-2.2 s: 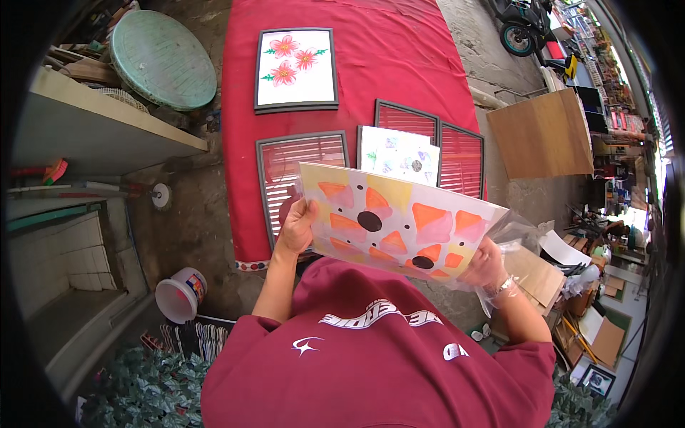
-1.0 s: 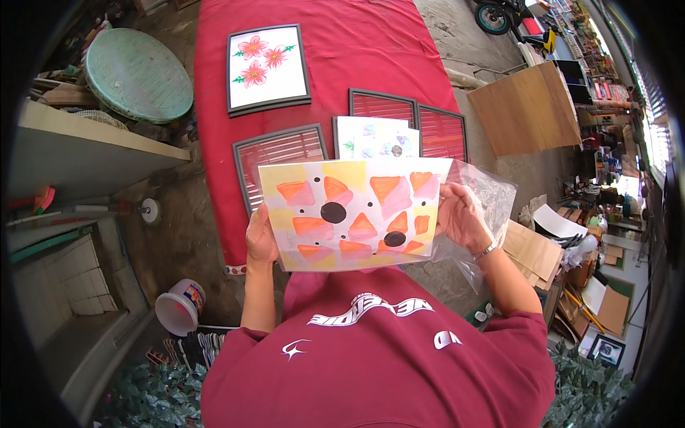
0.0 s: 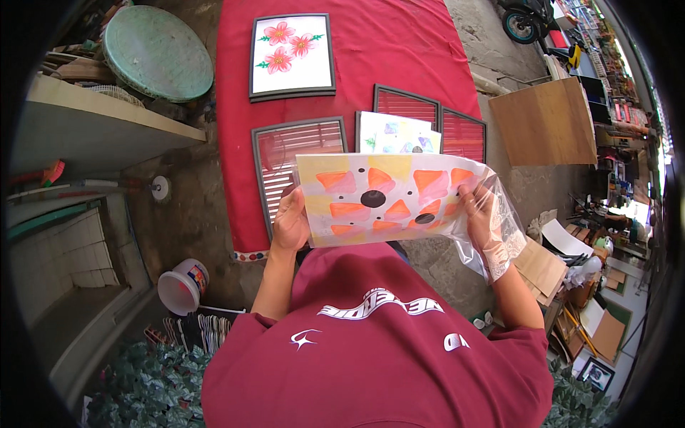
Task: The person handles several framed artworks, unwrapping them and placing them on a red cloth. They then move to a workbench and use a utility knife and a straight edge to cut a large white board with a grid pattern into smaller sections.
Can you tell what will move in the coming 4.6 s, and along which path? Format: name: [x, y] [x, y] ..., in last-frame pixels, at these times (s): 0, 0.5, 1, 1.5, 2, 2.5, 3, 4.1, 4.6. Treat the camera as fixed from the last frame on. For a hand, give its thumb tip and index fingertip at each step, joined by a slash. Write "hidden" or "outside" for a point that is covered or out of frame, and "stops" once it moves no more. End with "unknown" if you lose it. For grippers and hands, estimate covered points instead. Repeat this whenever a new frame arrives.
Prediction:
orange and pink abstract painting: [387, 200] [395, 200] [391, 187] [388, 181] [340, 171] [334, 174] [332, 183] [332, 201] [336, 236]
flower painting in clear plastic sleeve: [400, 201] [405, 200] [401, 190] [396, 186] [350, 178] [342, 180] [338, 186] [343, 209] [346, 239]
left hand: [293, 193]/[318, 182] [305, 190]/[329, 184] [317, 198]/[321, 200] [262, 205]/[267, 209] [363, 229]/[369, 202] [351, 227]/[349, 223] [344, 234]/[348, 232] [343, 218]/[338, 211] [285, 190]/[283, 197]
right hand: [461, 187]/[453, 183] [465, 187]/[458, 190] [452, 181]/[443, 177] [435, 195]/[433, 200] [379, 194]/[380, 191] [371, 201]/[380, 195] [366, 217]/[368, 197] [363, 230]/[341, 220] [374, 258]/[350, 249]

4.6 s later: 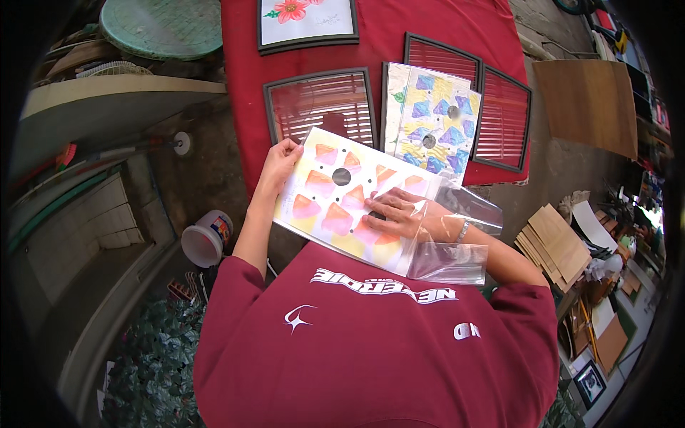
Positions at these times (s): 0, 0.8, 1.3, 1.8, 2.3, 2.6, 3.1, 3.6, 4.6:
orange and pink abstract painting: [355, 199] [414, 203] [551, 134] [503, 120] [503, 118] [497, 119] [508, 127] [486, 55] outside
flower painting in clear plastic sleeve: [366, 203] [312, 182] [295, 137] [293, 149] [290, 149] [320, 139] stops
black picture frame with glass: [503, 120] [503, 120] [503, 120] [503, 120] [503, 120] [500, 119] [510, 127] [487, 55] outside
left hand: [303, 146]/[302, 152] [255, 149]/[256, 146] [249, 181]/[247, 178] [278, 207]/[278, 212] [288, 205]/[291, 210] [381, 149]/[374, 146] [481, 154]/[470, 136] [437, 78]/[426, 62] [262, 60]/[254, 62]
right hand: [395, 228]/[369, 217] [461, 235]/[437, 224] [548, 178]/[544, 150] [489, 154]/[493, 133] [480, 150]/[497, 131] [516, 145]/[525, 141] [523, 150]/[524, 149] [517, 92]/[517, 85] [356, 51]/[378, 45]

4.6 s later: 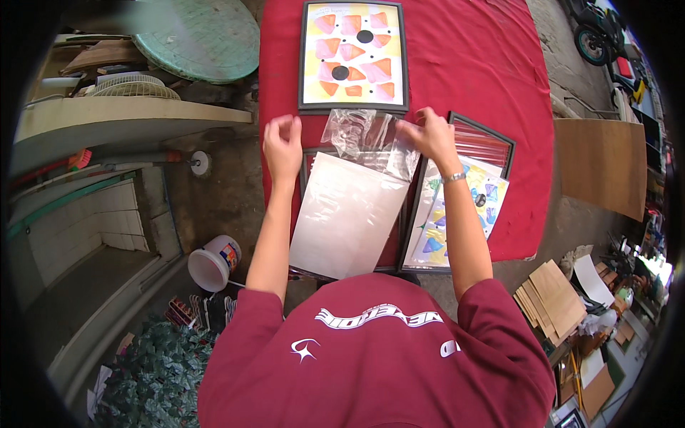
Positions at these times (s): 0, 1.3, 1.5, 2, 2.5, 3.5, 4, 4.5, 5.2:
flower painting in clear plastic sleeve: [349, 209] [347, 240] [356, 194] [347, 205] [352, 209] hidden hidden hidden hidden
blue and yellow abstract painting: [462, 214] [462, 214] [462, 214] [462, 214] [458, 212] [386, 214] [448, 193] [470, 175] [472, 174]
framed painting of four colorful flowers: [426, 203] [426, 203] [426, 203] [426, 203] [415, 202] [352, 217] [348, 212] [354, 211] [354, 211]
black picture frame with glass: [481, 143] [481, 143] [481, 143] [481, 143] [481, 143] [481, 143] [481, 143] [481, 143] [490, 181]
left hand: [301, 120]/[291, 119] [285, 232]/[308, 213] [189, 263]/[213, 195] [314, 227]/[304, 213] [390, 232]/[380, 212] [318, 220]/[310, 217] [301, 217]/[292, 216] [436, 220]/[441, 190] [429, 206]/[431, 174]
right hand: [398, 125]/[419, 117] [402, 226]/[398, 206] [438, 232]/[410, 225] [372, 265]/[366, 247] [475, 233]/[487, 231] [422, 230]/[426, 226] [472, 219]/[474, 217] [490, 195]/[503, 183] [493, 198]/[505, 190]

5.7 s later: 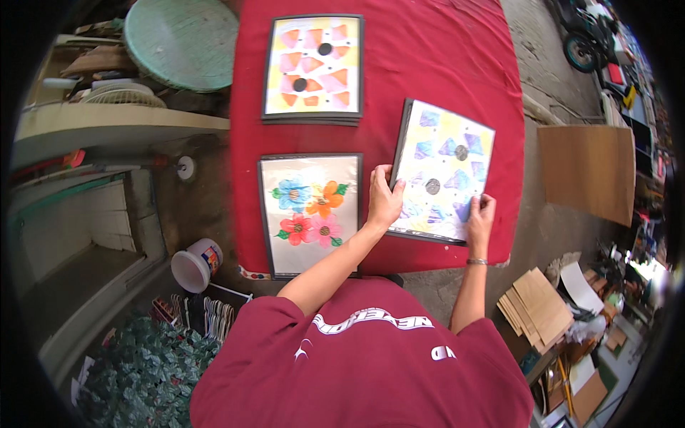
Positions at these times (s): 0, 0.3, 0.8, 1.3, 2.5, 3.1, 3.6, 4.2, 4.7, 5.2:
blue and yellow abstract painting: [444, 171] [351, 72] [323, 62] [319, 57] [313, 216] [313, 216] [300, 68] [297, 40] [324, 35] hidden
framed painting of four colorful flowers: [310, 214] [310, 214] [310, 214] [310, 214] [310, 214] [285, 179] [267, 122] [265, 97] [320, 86] hidden
black picture frame with glass: [442, 172] [339, 73] [309, 64] [304, 61] [304, 226] [305, 220] [294, 71] [298, 42] [325, 39] hidden
left hand: [403, 181]/[392, 171] [295, 84]/[285, 81] [274, 74]/[268, 81] [276, 74]/[276, 86] [275, 231]/[272, 228] [271, 235]/[274, 229] [244, 76]/[261, 87] [241, 50]/[248, 61] [358, 212]/[341, 191] [465, 260]/[475, 240]
right hand: [473, 196]/[476, 195] [397, 87]/[406, 81] [361, 67]/[379, 74] [369, 60]/[355, 75] [364, 203]/[364, 204] [363, 205]/[364, 203] [347, 52]/[347, 64] [370, 16]/[372, 35] [447, 263]/[471, 253] [467, 302]/[464, 301]

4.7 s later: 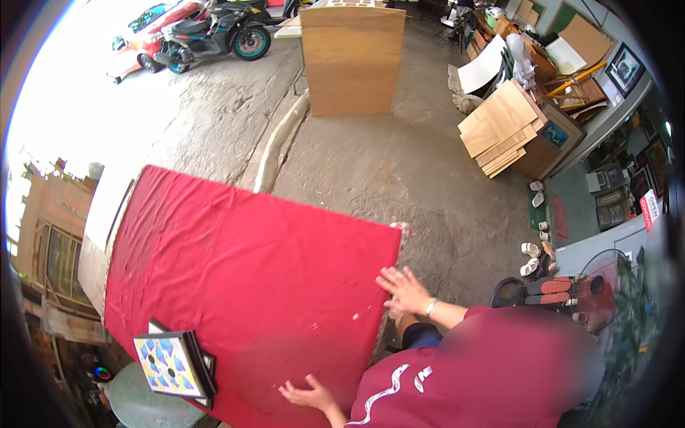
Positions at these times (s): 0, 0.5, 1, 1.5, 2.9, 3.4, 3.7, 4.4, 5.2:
left hand: [305, 377]/[285, 383] [391, 275]/[368, 267] [433, 183]/[423, 181] [506, 164]/[500, 166] [574, 187]/[572, 189] [580, 173]/[578, 176] [575, 160]/[574, 160] [561, 155]/[559, 154] [563, 151]/[560, 148]
right hand: [382, 304]/[377, 277] [453, 258]/[454, 257] [491, 270]/[489, 275] [510, 248]/[507, 250] [613, 211]/[612, 214] [603, 182]/[602, 184] [594, 167]/[594, 169] [569, 160]/[569, 160] [570, 157]/[572, 158]

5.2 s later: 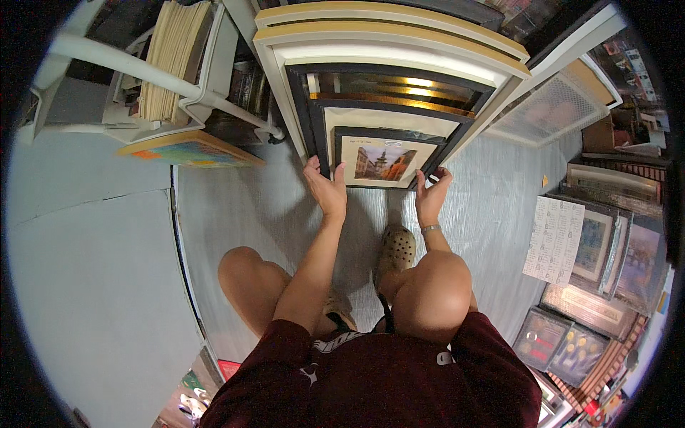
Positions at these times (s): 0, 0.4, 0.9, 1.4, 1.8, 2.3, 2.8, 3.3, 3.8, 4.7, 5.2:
bunch of black framed pictures with street scene: [383, 150] [390, 146] [421, 191] hidden hidden hidden hidden hidden hidden [99, 422] [113, 426]
left hand: [342, 164]/[315, 157] [348, 164]/[319, 150] [327, 243]/[273, 230] unknown
right hand: [418, 170]/[438, 166] [423, 174]/[441, 166] [485, 211]/[511, 179] unknown

